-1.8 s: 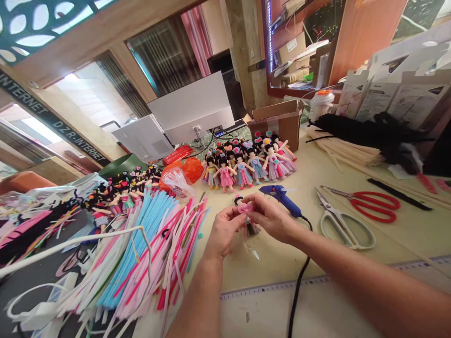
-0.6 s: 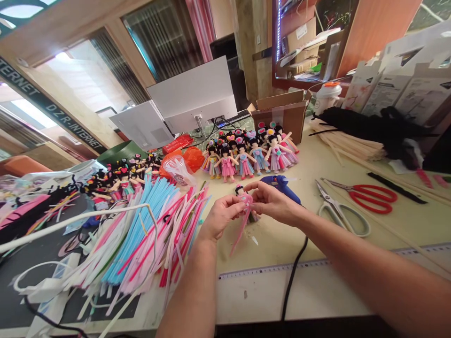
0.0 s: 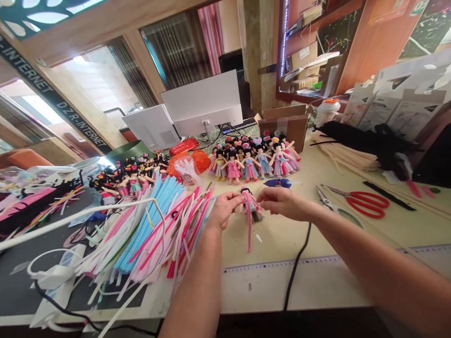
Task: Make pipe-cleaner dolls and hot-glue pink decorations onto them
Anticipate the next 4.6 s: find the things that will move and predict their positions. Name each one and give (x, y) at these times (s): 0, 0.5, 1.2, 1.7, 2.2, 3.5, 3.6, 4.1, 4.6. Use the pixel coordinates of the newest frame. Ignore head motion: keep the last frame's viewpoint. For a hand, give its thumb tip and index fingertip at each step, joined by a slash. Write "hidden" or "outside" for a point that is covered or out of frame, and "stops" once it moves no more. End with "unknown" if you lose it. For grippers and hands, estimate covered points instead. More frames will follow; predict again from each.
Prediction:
pink pipe cleaner with coiled end: (249, 205) (245, 194) (242, 192) (245, 191) (237, 192) stops
blue hot glue gun: (280, 184) (284, 187) (273, 185) stops
left hand: (248, 198)/(245, 199) (243, 196)/(239, 196) (241, 194)/(236, 196) (248, 197)/(242, 199) (240, 193)/(236, 195) stops
right hand: (258, 207)/(260, 208) (278, 194)/(287, 195) (263, 192)/(260, 197) (263, 191)/(255, 192) (262, 193)/(265, 203) (262, 191)/(268, 203) stops

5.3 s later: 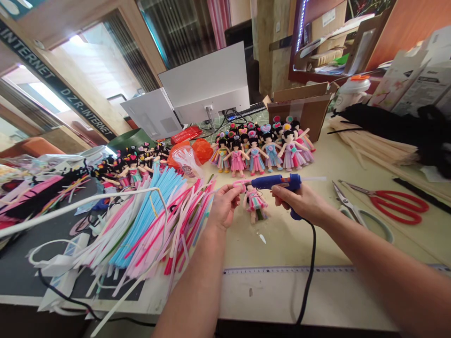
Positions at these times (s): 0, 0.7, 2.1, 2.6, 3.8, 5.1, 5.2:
pink pipe cleaner with coiled end: (240, 187) (232, 172) (259, 181) (259, 172) (267, 185) stops
blue hot glue gun: (280, 182) (289, 181) stops
left hand: (245, 187)/(240, 189) (230, 181)/(223, 184) (252, 188)/(250, 191) (252, 187)/(247, 190) (257, 190)/(253, 194) (255, 194)/(251, 194) (255, 194)/(252, 194)
right hand: (269, 188)/(277, 200) (280, 187)/(290, 197) (255, 189)/(263, 196) (254, 188)/(263, 195) (257, 192)/(261, 197) (253, 196)/(256, 199) (251, 196)/(256, 199)

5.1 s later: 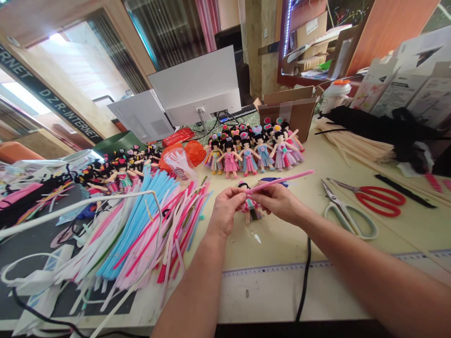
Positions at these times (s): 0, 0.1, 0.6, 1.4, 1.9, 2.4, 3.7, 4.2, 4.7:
pink pipe cleaner with coiled end: (259, 188) (259, 188) (261, 189) (258, 188) (260, 188) (260, 188) (260, 184) (257, 185) (246, 180)
right hand: (246, 196)/(249, 200) (245, 197)/(250, 199) (246, 195)/(253, 196) (247, 192)/(253, 194) (249, 195)/(256, 198) (247, 192)/(254, 198) (250, 191)/(253, 194) (247, 197)/(252, 195) (251, 187)/(252, 187)

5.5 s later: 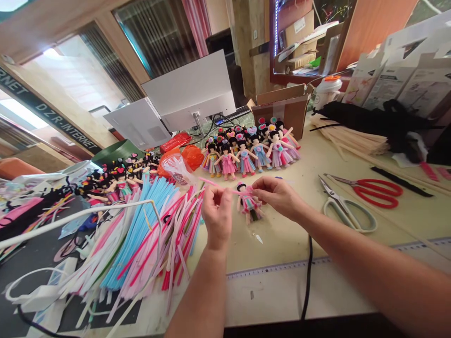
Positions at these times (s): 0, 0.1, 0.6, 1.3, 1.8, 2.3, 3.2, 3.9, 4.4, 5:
pink pipe cleaner with coiled end: (243, 192) (244, 195) (246, 198) (248, 197) stops
left hand: (229, 188)/(227, 196) (235, 191)/(234, 191) (244, 200)/(244, 205) (247, 201)/(246, 206) (247, 201)/(247, 206) (246, 203)/(250, 206) (247, 204)/(250, 205) (248, 205)/(251, 206) (254, 197)/(251, 204) (252, 201)/(249, 206)
right hand: (248, 192)/(252, 194) (249, 194)/(251, 197) (249, 201)/(251, 202) (252, 202)/(252, 201) (253, 202)/(254, 202) (255, 203)/(257, 206) (257, 203)/(257, 205) (257, 204)/(260, 208) (251, 202)/(254, 203) (248, 204)/(254, 204)

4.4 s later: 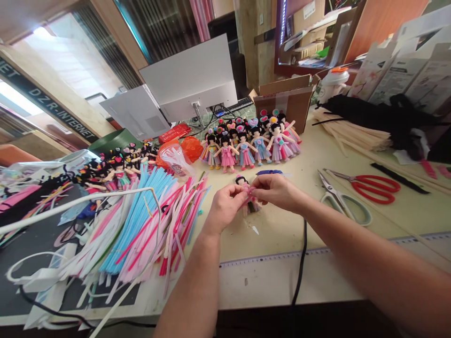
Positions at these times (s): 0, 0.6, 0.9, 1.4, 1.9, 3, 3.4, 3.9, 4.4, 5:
left hand: (252, 190)/(249, 196) (250, 193)/(247, 198) (248, 191)/(247, 195) (249, 189)/(248, 196) (249, 189)/(249, 197) (245, 187)/(244, 191) (251, 192)/(245, 194) (254, 193)/(248, 198) (252, 190)/(249, 195) (247, 188)/(245, 185)
right hand: (249, 194)/(252, 195) (245, 196)/(251, 196) (244, 196)/(253, 195) (245, 184)/(253, 194) (245, 192)/(254, 194) (243, 185)/(251, 193) (243, 184)/(250, 191) (244, 186)/(251, 192) (241, 187)/(251, 193) (240, 191)/(250, 196)

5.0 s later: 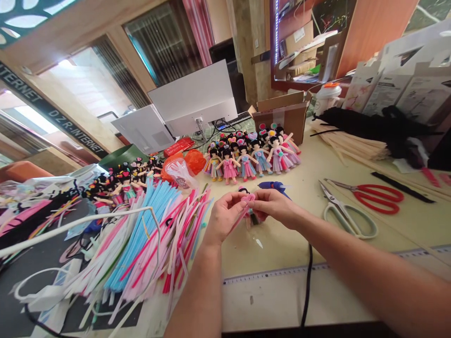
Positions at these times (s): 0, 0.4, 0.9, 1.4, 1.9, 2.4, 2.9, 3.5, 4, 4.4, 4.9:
left hand: (249, 200)/(248, 197) (249, 199)/(249, 198) (244, 195)/(245, 195) (245, 198)/(246, 205) (254, 204)/(248, 204) (252, 205)/(248, 204) (251, 204)/(250, 209) (249, 208)/(248, 212) (245, 199)/(249, 209) (249, 206)/(247, 209) (250, 211)/(248, 212)
right hand: (243, 204)/(252, 208) (245, 202)/(253, 207) (243, 201)/(252, 207) (243, 199)/(252, 209) (243, 199)/(253, 207) (243, 203)/(252, 207) (248, 210)/(256, 214) (245, 213)/(256, 216) (245, 209)/(256, 214) (244, 209)/(254, 212) (247, 214)/(255, 217)

